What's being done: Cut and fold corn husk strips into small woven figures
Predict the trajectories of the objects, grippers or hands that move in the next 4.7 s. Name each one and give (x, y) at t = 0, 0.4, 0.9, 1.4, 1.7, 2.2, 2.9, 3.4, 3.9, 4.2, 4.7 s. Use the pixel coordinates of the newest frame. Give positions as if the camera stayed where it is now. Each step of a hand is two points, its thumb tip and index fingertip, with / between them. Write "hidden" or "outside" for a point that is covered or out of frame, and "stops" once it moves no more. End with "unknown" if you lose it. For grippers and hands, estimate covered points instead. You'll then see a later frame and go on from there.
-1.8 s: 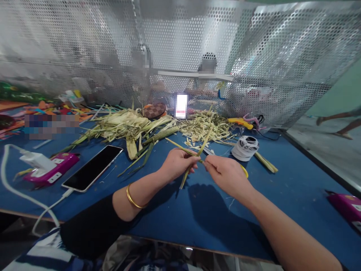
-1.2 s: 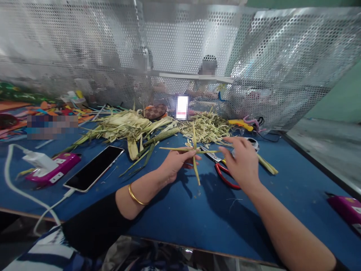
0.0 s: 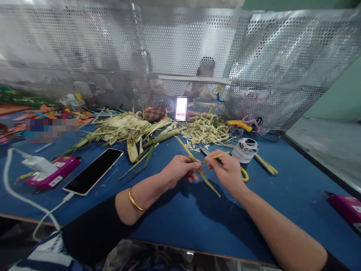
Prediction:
woven corn husk strip figure: (201, 165) (204, 183) (207, 183) (199, 165) (194, 164) (195, 162) (199, 162) (193, 160) (198, 163) (202, 164) (195, 159)
left hand: (204, 164)/(203, 167) (211, 178)/(207, 189) (215, 183)/(207, 193) (201, 164)/(204, 168) (197, 160)/(199, 164) (197, 162)/(199, 160) (204, 163)/(204, 160) (193, 159)/(190, 156) (203, 166)/(205, 166) (205, 170)/(208, 168) (196, 160)/(194, 158)
right hand: (208, 156)/(208, 161) (210, 155)/(211, 160) (202, 160)/(204, 166) (207, 164)/(205, 164) (199, 168)/(198, 173) (198, 168)/(198, 171) (202, 162)/(204, 164) (202, 165)/(196, 163) (204, 161)/(203, 165) (205, 161)/(207, 164) (206, 165)/(204, 163)

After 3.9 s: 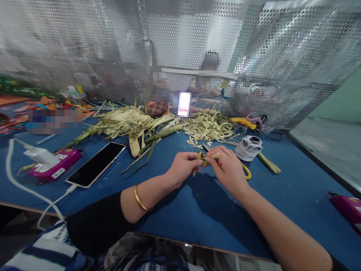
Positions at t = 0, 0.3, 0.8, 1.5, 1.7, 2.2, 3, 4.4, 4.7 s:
left hand: (206, 163)/(208, 162) (208, 167)/(211, 164) (199, 156)/(197, 154) (202, 161)/(203, 159) (203, 160)/(203, 158) (204, 162)/(204, 158) (203, 161)/(203, 158) (204, 163)/(206, 160) (207, 167)/(210, 164)

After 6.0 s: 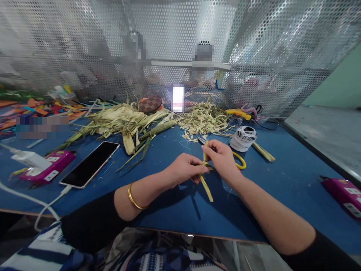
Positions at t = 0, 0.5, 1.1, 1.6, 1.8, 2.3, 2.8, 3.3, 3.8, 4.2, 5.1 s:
woven corn husk strip figure: (204, 166) (200, 157) (192, 151) (192, 148) (191, 148) (189, 146) (191, 147) (191, 148) (196, 156) (200, 159) (204, 166)
left hand: (211, 170)/(207, 175) (205, 162)/(203, 165) (200, 152)/(195, 156) (201, 149)/(197, 153) (199, 149)/(197, 153) (195, 147)/(195, 149) (200, 148)/(194, 153) (197, 145)/(196, 151) (204, 149)/(199, 160) (206, 159)/(202, 165) (209, 163)/(197, 171)
right hand: (203, 146)/(207, 153) (202, 150)/(207, 157) (189, 168)/(185, 167) (189, 166)/(190, 170) (187, 172)/(188, 176) (188, 166)/(184, 163) (197, 155)/(200, 163) (198, 156)/(203, 165) (200, 148)/(201, 153) (203, 145)/(203, 152) (203, 149)/(205, 155)

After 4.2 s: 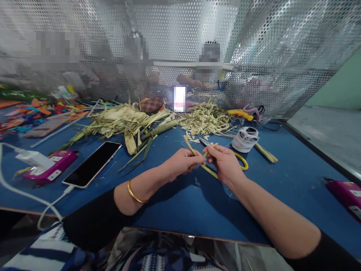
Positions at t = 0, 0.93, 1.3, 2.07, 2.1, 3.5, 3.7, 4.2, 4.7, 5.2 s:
woven corn husk strip figure: (202, 160) (206, 167) (205, 172) (197, 146) (197, 145) (195, 139) (197, 141) (196, 151) (203, 160) (202, 159)
left hand: (208, 160)/(204, 165) (212, 164)/(199, 172) (215, 169)/(204, 180) (203, 149)/(202, 149) (203, 149)/(201, 148) (187, 155)/(198, 137) (187, 148)/(199, 141) (200, 149)/(199, 149) (210, 162)/(206, 166) (209, 159)/(207, 164)
right hand: (205, 146)/(205, 153) (205, 149)/(207, 156) (201, 157)/(206, 162) (211, 150)/(204, 146) (206, 155)/(199, 151) (201, 155)/(210, 167) (204, 155)/(215, 167) (212, 139)/(206, 147) (205, 144)/(206, 153) (204, 143)/(204, 151)

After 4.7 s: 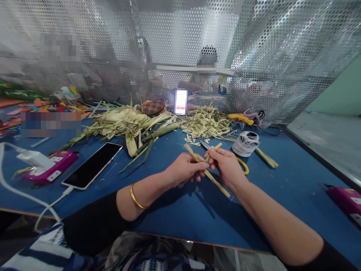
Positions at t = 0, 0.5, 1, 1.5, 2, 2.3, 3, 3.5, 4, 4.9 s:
woven corn husk strip figure: (204, 163) (202, 163) (196, 151) (197, 155) (200, 152) (201, 152) (202, 157) (198, 160) (199, 162) (197, 160)
left hand: (211, 166)/(207, 169) (210, 163)/(208, 168) (200, 152)/(200, 151) (201, 156)/(199, 153) (199, 148)/(196, 146) (199, 152)/(198, 152) (196, 155)/(197, 161) (206, 160)/(205, 165) (207, 163)/(203, 168) (201, 157)/(199, 165)
right hand: (206, 148)/(207, 156) (205, 147)/(205, 155) (196, 160)/(201, 170) (194, 164)/(198, 176) (206, 154)/(206, 158) (208, 155)/(209, 160) (208, 156)/(212, 163) (203, 161)/(208, 168) (206, 160)/(210, 167) (223, 140)/(227, 149)

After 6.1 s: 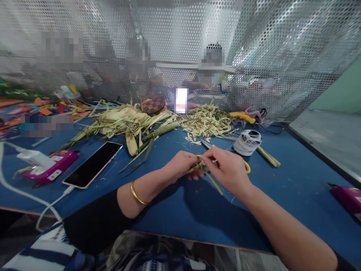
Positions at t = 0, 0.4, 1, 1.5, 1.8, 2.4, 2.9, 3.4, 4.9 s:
woven corn husk strip figure: (201, 164) (198, 158) (198, 155) (198, 152) (202, 154) (202, 154) (202, 155) (197, 152) (202, 155)
left hand: (203, 160)/(203, 170) (201, 154)/(201, 161) (198, 154)/(201, 155) (206, 159)/(204, 156) (204, 156)/(205, 154) (205, 156)/(204, 157) (206, 156)/(203, 156) (200, 153)/(199, 153) (202, 156)/(200, 156)
right hand: (205, 157)/(206, 162) (201, 160)/(201, 167) (202, 157)/(204, 163) (197, 163)/(193, 166) (205, 153)/(206, 159) (204, 155)/(205, 160) (201, 153)/(204, 157) (202, 159)/(194, 157) (201, 152)/(205, 157)

